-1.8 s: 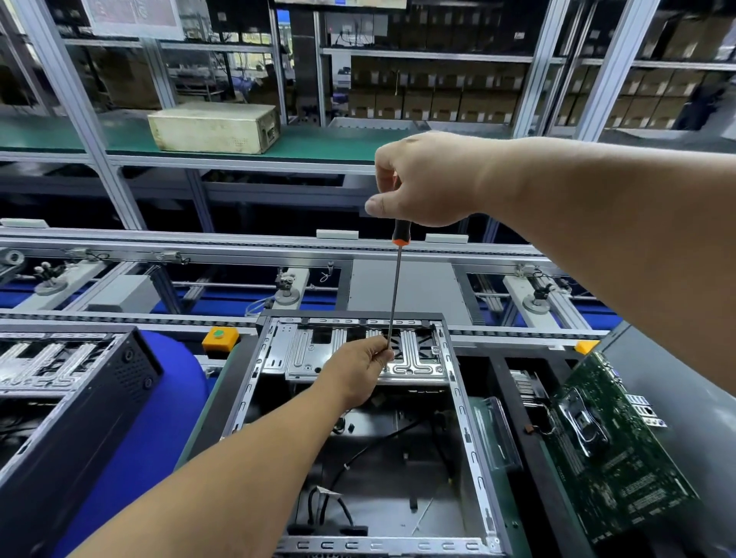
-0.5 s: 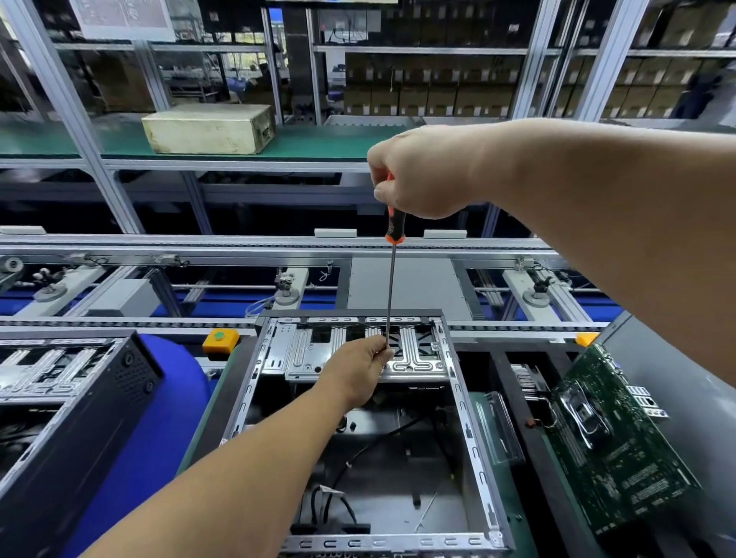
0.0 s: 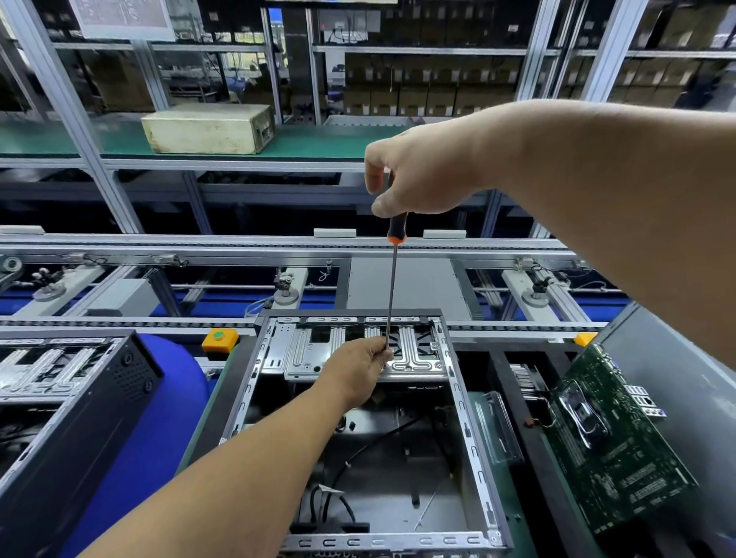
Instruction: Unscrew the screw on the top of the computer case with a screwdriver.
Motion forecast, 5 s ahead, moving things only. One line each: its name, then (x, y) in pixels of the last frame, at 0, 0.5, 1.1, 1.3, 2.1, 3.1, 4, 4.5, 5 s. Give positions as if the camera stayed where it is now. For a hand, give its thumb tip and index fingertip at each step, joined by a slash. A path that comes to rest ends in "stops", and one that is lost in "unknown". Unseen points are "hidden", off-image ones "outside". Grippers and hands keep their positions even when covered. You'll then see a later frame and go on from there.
orange and black screwdriver: (396, 240) (397, 239) (395, 241) (397, 239) (394, 239) (392, 240) (405, 234) (460, 231) (464, 231)
left hand: (387, 351)/(382, 365) (388, 350)/(380, 364) (387, 351)/(381, 362) (387, 350)/(380, 362) (389, 351)/(382, 362) (390, 352)/(380, 363) (385, 360)/(382, 364) (365, 365)/(380, 354) (368, 326)/(365, 334)
right hand: (388, 200)/(384, 204) (392, 191)/(391, 199) (366, 192)/(377, 184) (370, 180)/(393, 176) (370, 172)/(391, 170) (364, 189)/(381, 185) (419, 197)/(386, 194) (469, 205)/(444, 199) (478, 202)/(451, 197)

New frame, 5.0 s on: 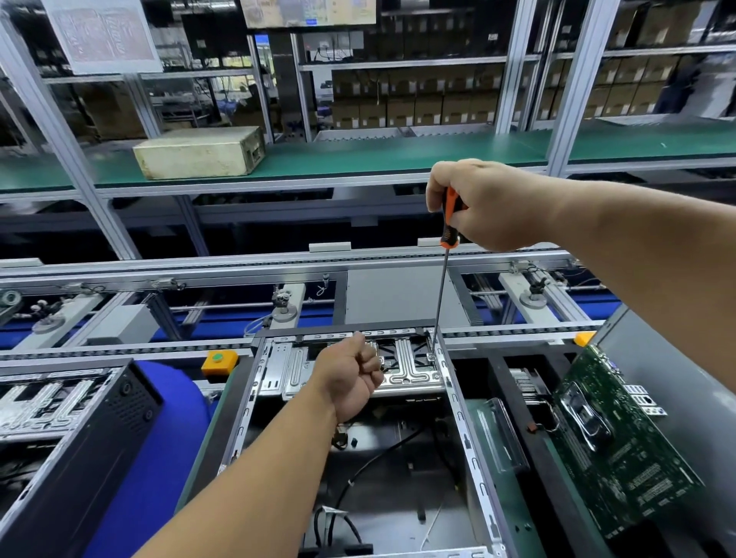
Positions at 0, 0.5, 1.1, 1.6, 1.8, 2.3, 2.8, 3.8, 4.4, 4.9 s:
orange and black screwdriver: (447, 245) (441, 251) (433, 256) (433, 258) (432, 260) (445, 235) (443, 238) (431, 249) (444, 240) (454, 240)
left hand: (363, 341)/(360, 350) (356, 350)/(365, 369) (439, 300)/(437, 311) (440, 300)/(437, 311) (439, 302)/(437, 311) (396, 403)/(397, 421) (389, 483)/(381, 503) (383, 484)/(376, 505) stops
right hand: (459, 216)/(432, 213) (447, 225)/(420, 222) (443, 231)/(415, 227) (443, 234)/(414, 231) (436, 231)/(415, 225) (424, 189)/(443, 193) (432, 205)/(431, 213) (411, 203)/(430, 221) (445, 203)/(439, 214) (436, 197)/(454, 206)

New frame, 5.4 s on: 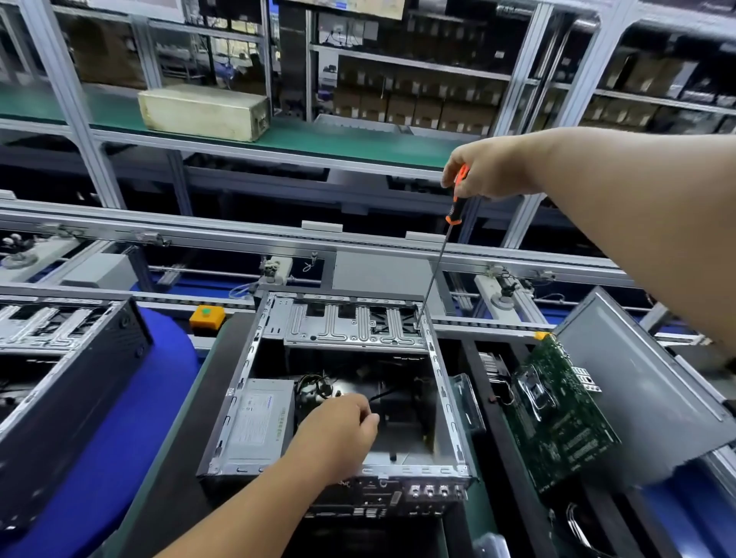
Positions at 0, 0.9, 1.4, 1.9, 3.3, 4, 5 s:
right hand: (462, 189)/(449, 188) (462, 195)/(447, 199) (451, 183)/(463, 193) (457, 192)/(445, 197) (453, 176)/(451, 181) (452, 166)/(463, 180) (449, 176)/(455, 183)

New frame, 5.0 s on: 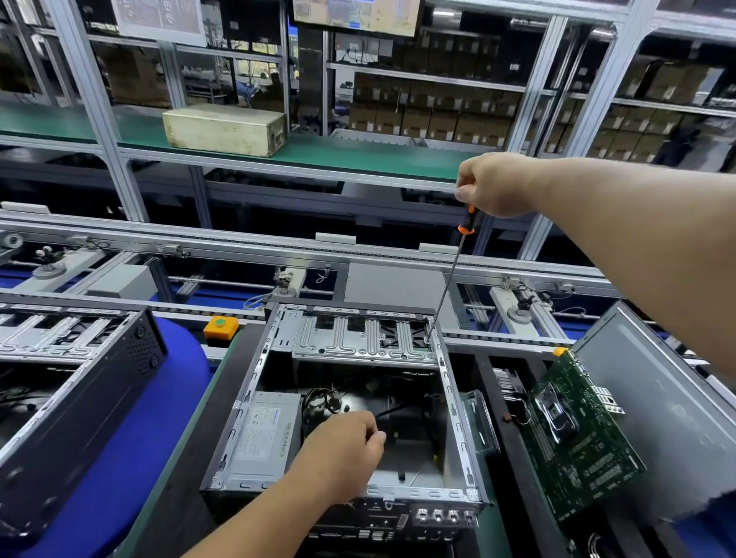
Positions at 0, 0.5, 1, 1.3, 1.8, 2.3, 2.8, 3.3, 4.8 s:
left hand: (380, 430)/(371, 450) (381, 430)/(370, 449) (381, 431)/(370, 449) (382, 430)/(371, 450) (380, 430)/(369, 450) (381, 430)/(369, 450) (381, 431)/(370, 450) (381, 430)/(370, 450) (385, 404)/(377, 423)
right hand: (458, 189)/(464, 196) (459, 188)/(471, 185) (471, 199)/(454, 195) (453, 200)/(464, 200) (459, 199)/(454, 197) (444, 185)/(470, 194) (470, 194)/(463, 190) (456, 186)/(473, 190) (443, 189)/(467, 195)

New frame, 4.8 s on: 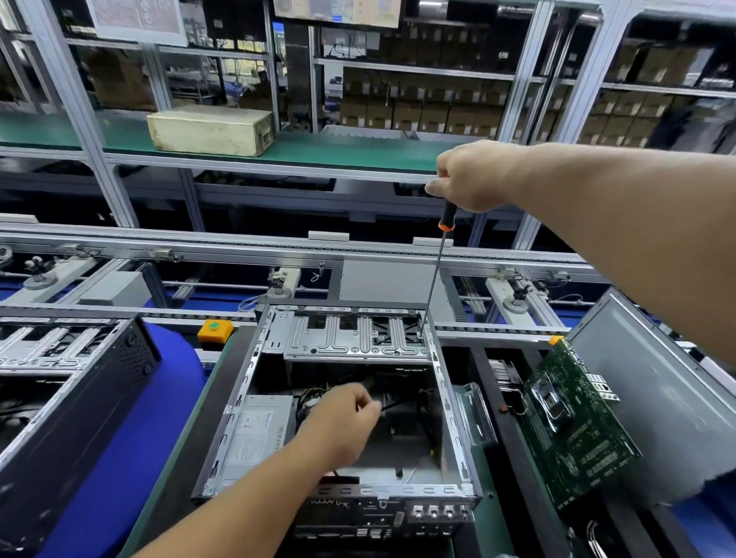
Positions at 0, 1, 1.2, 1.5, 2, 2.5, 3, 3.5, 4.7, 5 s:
orange and black screwdriver: (445, 228) (442, 225) (447, 224) (444, 223) (444, 226) (443, 225) (442, 227) (453, 234) (475, 243) (465, 247)
left hand: (377, 401)/(369, 422) (435, 263)/(436, 274) (439, 261)/(432, 272) (439, 262)/(428, 272) (441, 262)/(436, 272) (444, 262)/(426, 273) (442, 265)/(429, 275) (447, 288)/(428, 281) (404, 318)/(420, 315) (439, 311)/(440, 313)
right hand: (426, 182)/(450, 187) (420, 190)/(432, 181) (423, 186)/(444, 183) (429, 185)/(443, 179) (448, 196)/(436, 194) (424, 185)/(445, 179) (445, 203)/(426, 194) (451, 210)/(443, 200) (482, 212)/(471, 203) (476, 217)/(464, 208)

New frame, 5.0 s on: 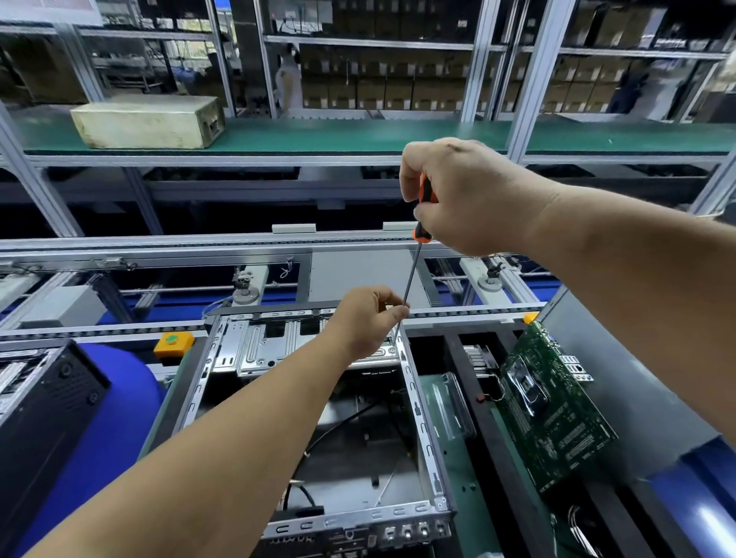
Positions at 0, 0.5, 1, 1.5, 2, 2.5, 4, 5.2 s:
orange and black screwdriver: (421, 239) (410, 239) (404, 224) (404, 226) (401, 226) (404, 225) (402, 229) (400, 231)
left hand: (402, 309)/(404, 311) (398, 310)/(401, 316) (398, 294)/(401, 304) (402, 253)/(405, 266) (400, 255)/(394, 272) (404, 250)/(399, 266) (408, 248)/(404, 264) (404, 255)/(405, 273)
right hand: (426, 206)/(410, 197) (400, 201)/(401, 190) (393, 173)/(406, 175) (385, 184)/(395, 181) (366, 182)/(394, 174) (382, 186)/(395, 183) (380, 169)/(399, 175) (382, 196)/(384, 198)

